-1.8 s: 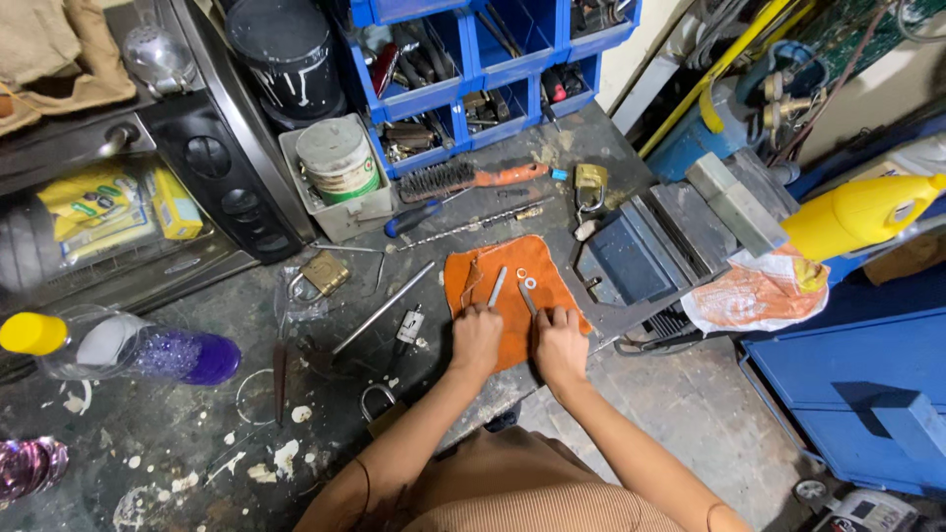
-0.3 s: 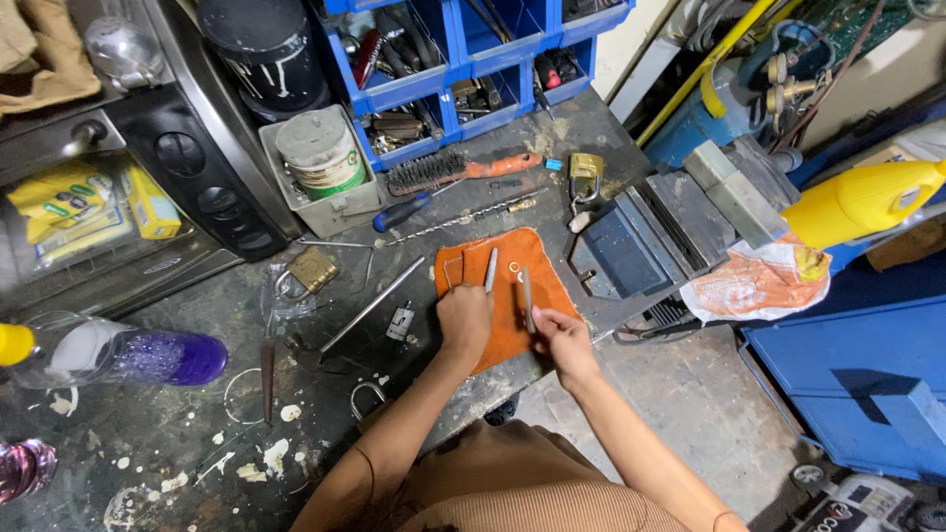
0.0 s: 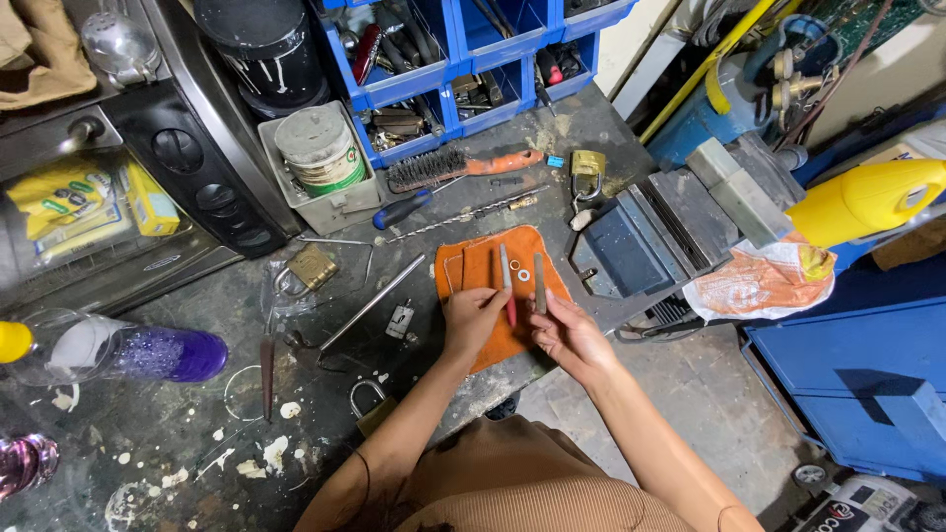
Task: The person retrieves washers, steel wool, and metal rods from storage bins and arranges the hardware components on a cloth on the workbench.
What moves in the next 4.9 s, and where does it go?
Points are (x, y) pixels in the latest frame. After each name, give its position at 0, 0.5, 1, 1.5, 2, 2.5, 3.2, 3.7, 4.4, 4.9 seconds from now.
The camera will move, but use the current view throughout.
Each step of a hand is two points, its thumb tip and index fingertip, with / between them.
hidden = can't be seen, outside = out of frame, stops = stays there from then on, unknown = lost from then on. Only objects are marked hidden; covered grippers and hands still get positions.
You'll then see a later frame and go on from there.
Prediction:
red-handled metal file: (507, 284) (531, 270) (539, 265) (479, 303) (467, 297) (450, 265) (448, 273) (439, 286) (435, 286) (432, 290)
flat grey metal file: (540, 285) (553, 275) (547, 267) (487, 304) (474, 296) (460, 269) (458, 277) (447, 288) (444, 287) (440, 292)
small brass fitting: (523, 202) (523, 202) (523, 202) (523, 202) (516, 203) (504, 294) (503, 286) stops
small dark metal bits: (506, 182) (506, 182) (506, 182) (506, 182) (506, 182) (506, 182) (506, 182) (506, 182) (489, 259) (476, 321)
left hand: (507, 288)/(507, 302) (529, 280)/(535, 291) (538, 283)/(541, 286) (498, 309)/(503, 317) (486, 301)/(485, 316) (469, 274)/(464, 294) (468, 280)/(461, 297) (458, 291)/(455, 309) (455, 294)/(447, 313) (450, 295)/(451, 308)
right hand: (550, 293)/(531, 296) (551, 293)/(545, 295) (550, 295)/(549, 295) (516, 293)/(520, 284) (524, 210)/(522, 200) (515, 304)/(510, 291) (496, 324)/(511, 282) (496, 220)/(496, 216) (508, 186)/(503, 179) (499, 332)/(484, 309)

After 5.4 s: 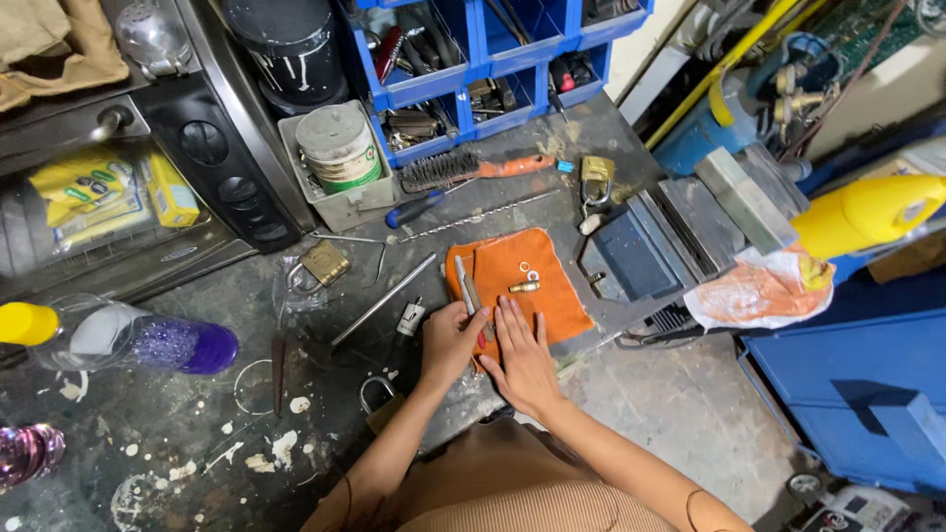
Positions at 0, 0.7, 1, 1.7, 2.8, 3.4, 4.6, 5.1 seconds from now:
red-handled metal file: (469, 299) (458, 323) (457, 323) (538, 57) hidden hidden hidden (509, 19)
flat grey metal file: (476, 301) (465, 326) (466, 327) hidden hidden hidden hidden hidden
small dark metal bits: (494, 328) (500, 343) (505, 338) (513, 275) hidden hidden hidden hidden
left hand: (485, 310)/(474, 325) (476, 335)/(460, 353) (475, 334)/(462, 349) (557, 68)/(539, 85) (508, 20)/(491, 6) (541, 127)/(535, 76) (475, 285)/(470, 278) (465, 311)/(461, 312)
right hand: (483, 357)/(500, 306) (514, 351)/(509, 331) (512, 343)/(513, 327) (535, 287)/(519, 268) (593, 126)/(604, 116) (516, 5)/outside (502, 11)/(517, 15) (509, 207)/(501, 197)

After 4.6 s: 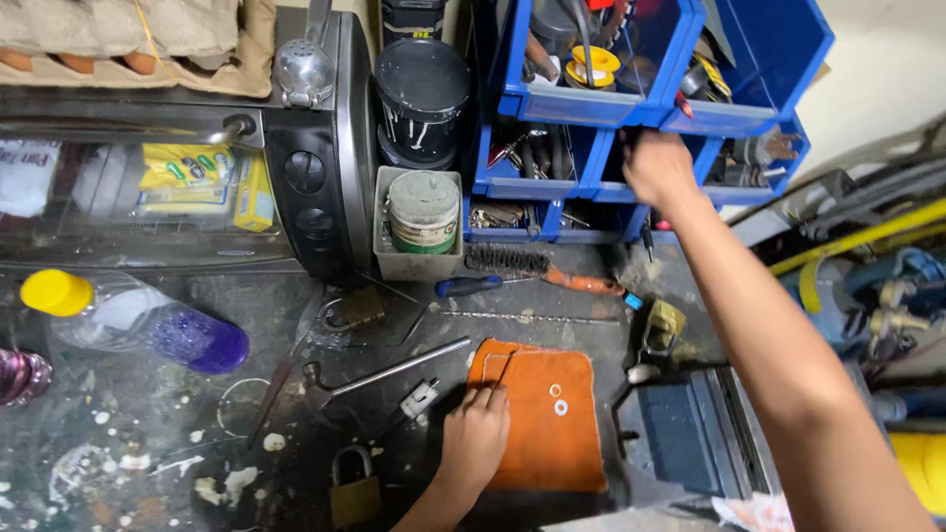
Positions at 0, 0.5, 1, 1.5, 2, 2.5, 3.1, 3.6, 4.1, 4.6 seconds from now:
long twist drill bit: (528, 316) (515, 322) (515, 357) (529, 439) (622, 384) (674, 248) (624, 206) (605, 213) stops
left hand: (504, 404)/(502, 394) (485, 430)/(480, 429) (436, 454)/(435, 443) (541, 446)/(536, 441) (630, 329)/(626, 341) (574, 311)/(575, 321) (544, 336)/(547, 342) (532, 339)/(533, 344) (439, 321)/(444, 320) (360, 363)/(354, 360)
right hand: (625, 150)/(638, 157) (565, 329)/(561, 316) (586, 387)/(585, 375) (566, 500)/(568, 495) (615, 490)/(596, 510) (681, 318)/(667, 342) (623, 214)/(621, 240) (597, 210)/(597, 239) (691, 270)/(641, 291) (531, 421)/(530, 440)

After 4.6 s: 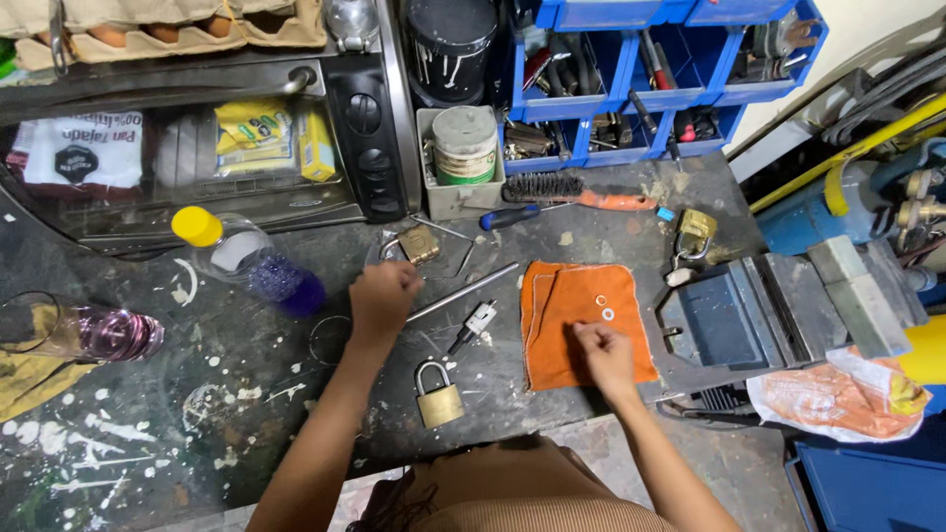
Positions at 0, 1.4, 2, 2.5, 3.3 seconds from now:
steel-handled claw hammer: (448, 300) (453, 292) (489, 314) (522, 322) (535, 333)
left hand: (421, 282)/(415, 280) (427, 313)/(428, 300) (496, 353)/(489, 347) (545, 339)/(544, 340) (544, 349)/(544, 357)
right hand: (578, 325)/(578, 342) (488, 260)/(488, 267) (559, 370)/(539, 361) (583, 375)/(562, 372) (610, 310)/(608, 286)

